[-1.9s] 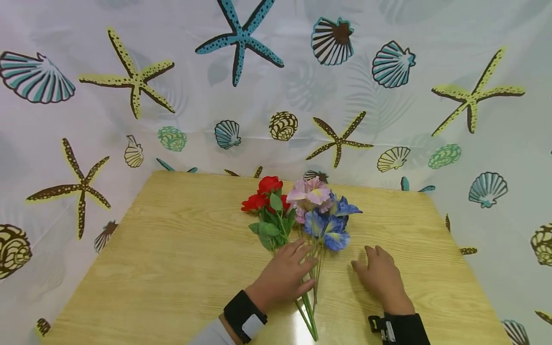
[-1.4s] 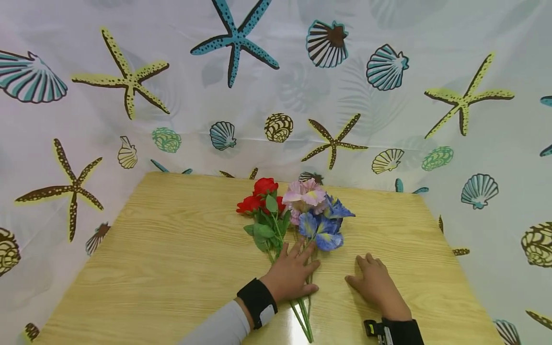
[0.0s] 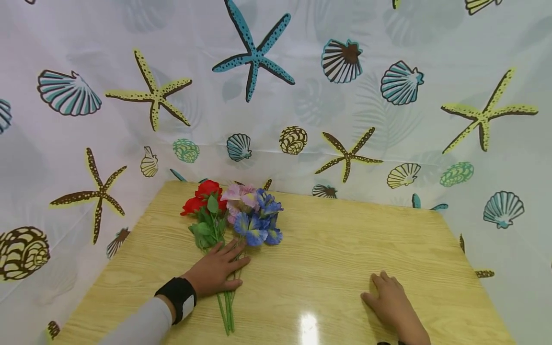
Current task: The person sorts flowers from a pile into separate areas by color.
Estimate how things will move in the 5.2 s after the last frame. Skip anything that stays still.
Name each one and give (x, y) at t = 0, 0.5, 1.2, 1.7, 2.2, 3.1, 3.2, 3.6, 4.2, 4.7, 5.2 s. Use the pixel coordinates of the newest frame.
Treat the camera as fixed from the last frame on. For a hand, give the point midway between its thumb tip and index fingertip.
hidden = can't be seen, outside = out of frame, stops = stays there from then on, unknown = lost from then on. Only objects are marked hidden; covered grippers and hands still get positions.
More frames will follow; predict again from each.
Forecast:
bunch of mixed artificial flowers: (230, 222) (215, 219) (192, 214) stops
blue artificial iris: (249, 231) (233, 226) (211, 219) (210, 218) (211, 218) (225, 217) (228, 215) (244, 215) (274, 214) (307, 227) (311, 235)
pink artificial iris: (240, 197) (227, 194) (199, 187) (210, 185) stops
red artificial rose: (200, 229) (184, 227) (161, 225) stops
blue artificial iris: (267, 205) (254, 201) (227, 193) (235, 190) stops
blue artificial iris: (272, 234) (255, 227) (233, 218) (239, 219) stops
right hand: (364, 279) (365, 279) (364, 279) (368, 262) (362, 256) (345, 262) (345, 261) (335, 259) (319, 254) (306, 254) (304, 255)

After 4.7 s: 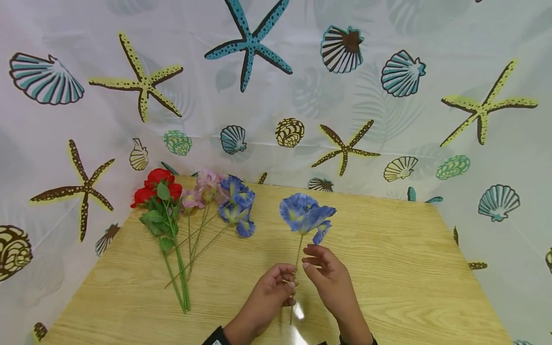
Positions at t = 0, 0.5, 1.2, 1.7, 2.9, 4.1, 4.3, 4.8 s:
blue artificial iris: (304, 223) (309, 231) (316, 235) (330, 236) (401, 227) (421, 231) stops
left hand: (297, 271) (301, 276) (302, 276) (277, 263) (197, 252) (209, 216) (211, 211) (211, 221)
right hand: (304, 250) (302, 251) (309, 257) (327, 253) (402, 244) (424, 246) stops

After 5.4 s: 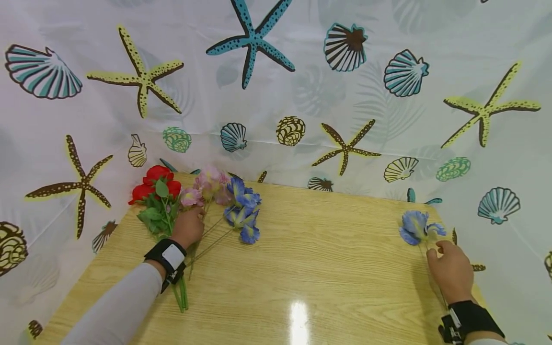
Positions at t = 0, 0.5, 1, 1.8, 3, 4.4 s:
pink artificial iris: (212, 188) (211, 174) (227, 160) (264, 180) (305, 210) (382, 217)
left hand: (207, 214) (212, 201) (228, 195) (271, 226) (297, 256) (221, 237)
right hand: (428, 244) (417, 238) (398, 231) (331, 215) (300, 233) (377, 235)

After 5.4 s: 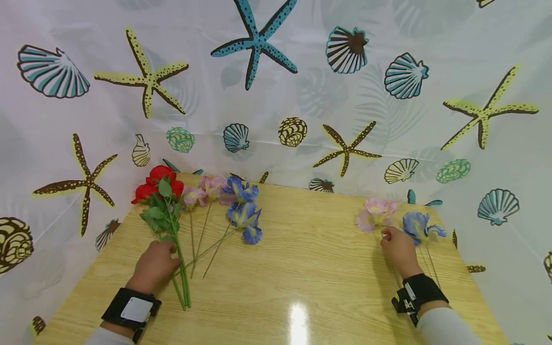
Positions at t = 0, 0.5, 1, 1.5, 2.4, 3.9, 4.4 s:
red artificial rose: (156, 218) (156, 221) (149, 222) (146, 221) (152, 198) (249, 169) (269, 166)
left hand: (184, 250) (176, 254) (163, 257) (155, 262) (162, 234) (258, 222) (277, 219)
right hand: (380, 233) (378, 233) (406, 239) (419, 246) (407, 248) (281, 258) (273, 263)

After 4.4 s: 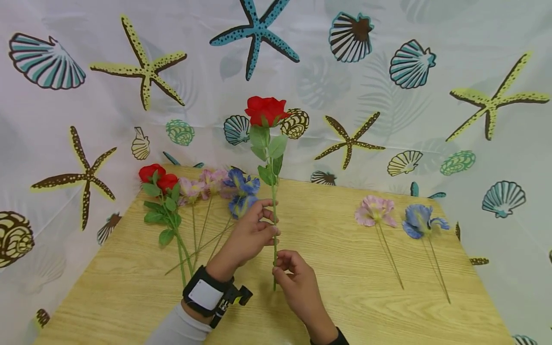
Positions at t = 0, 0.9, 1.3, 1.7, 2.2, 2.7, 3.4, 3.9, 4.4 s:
red artificial rose: (270, 159) (323, 186) (347, 207) (344, 217) (336, 218) stops
blue artificial iris: (241, 184) (241, 184) (241, 184) (241, 184) (241, 184) (240, 189) (231, 177) (244, 169) (266, 167)
left hand: (279, 213) (248, 222) (219, 218) (223, 230) (222, 234) (219, 235) (216, 229) (240, 231) (260, 232)
right hand: (275, 257) (325, 264) (360, 277) (361, 284) (359, 282) (379, 268) (389, 260) (371, 254) (339, 238)

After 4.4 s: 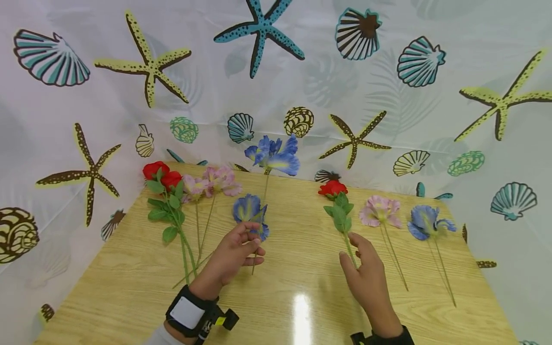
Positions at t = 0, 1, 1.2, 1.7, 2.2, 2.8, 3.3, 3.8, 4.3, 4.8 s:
blue artificial iris: (270, 166) (320, 193) (324, 197) (352, 202) (420, 199) (464, 206) (457, 221) stops
left hand: (263, 232) (302, 262) (303, 265) (291, 259) (241, 245) (226, 243) (222, 237) (220, 242) (213, 251) (234, 249)
right hand: (343, 238) (308, 224) (312, 228) (339, 229) (407, 224) (462, 236) (454, 248) (455, 244) (482, 245) (457, 240)

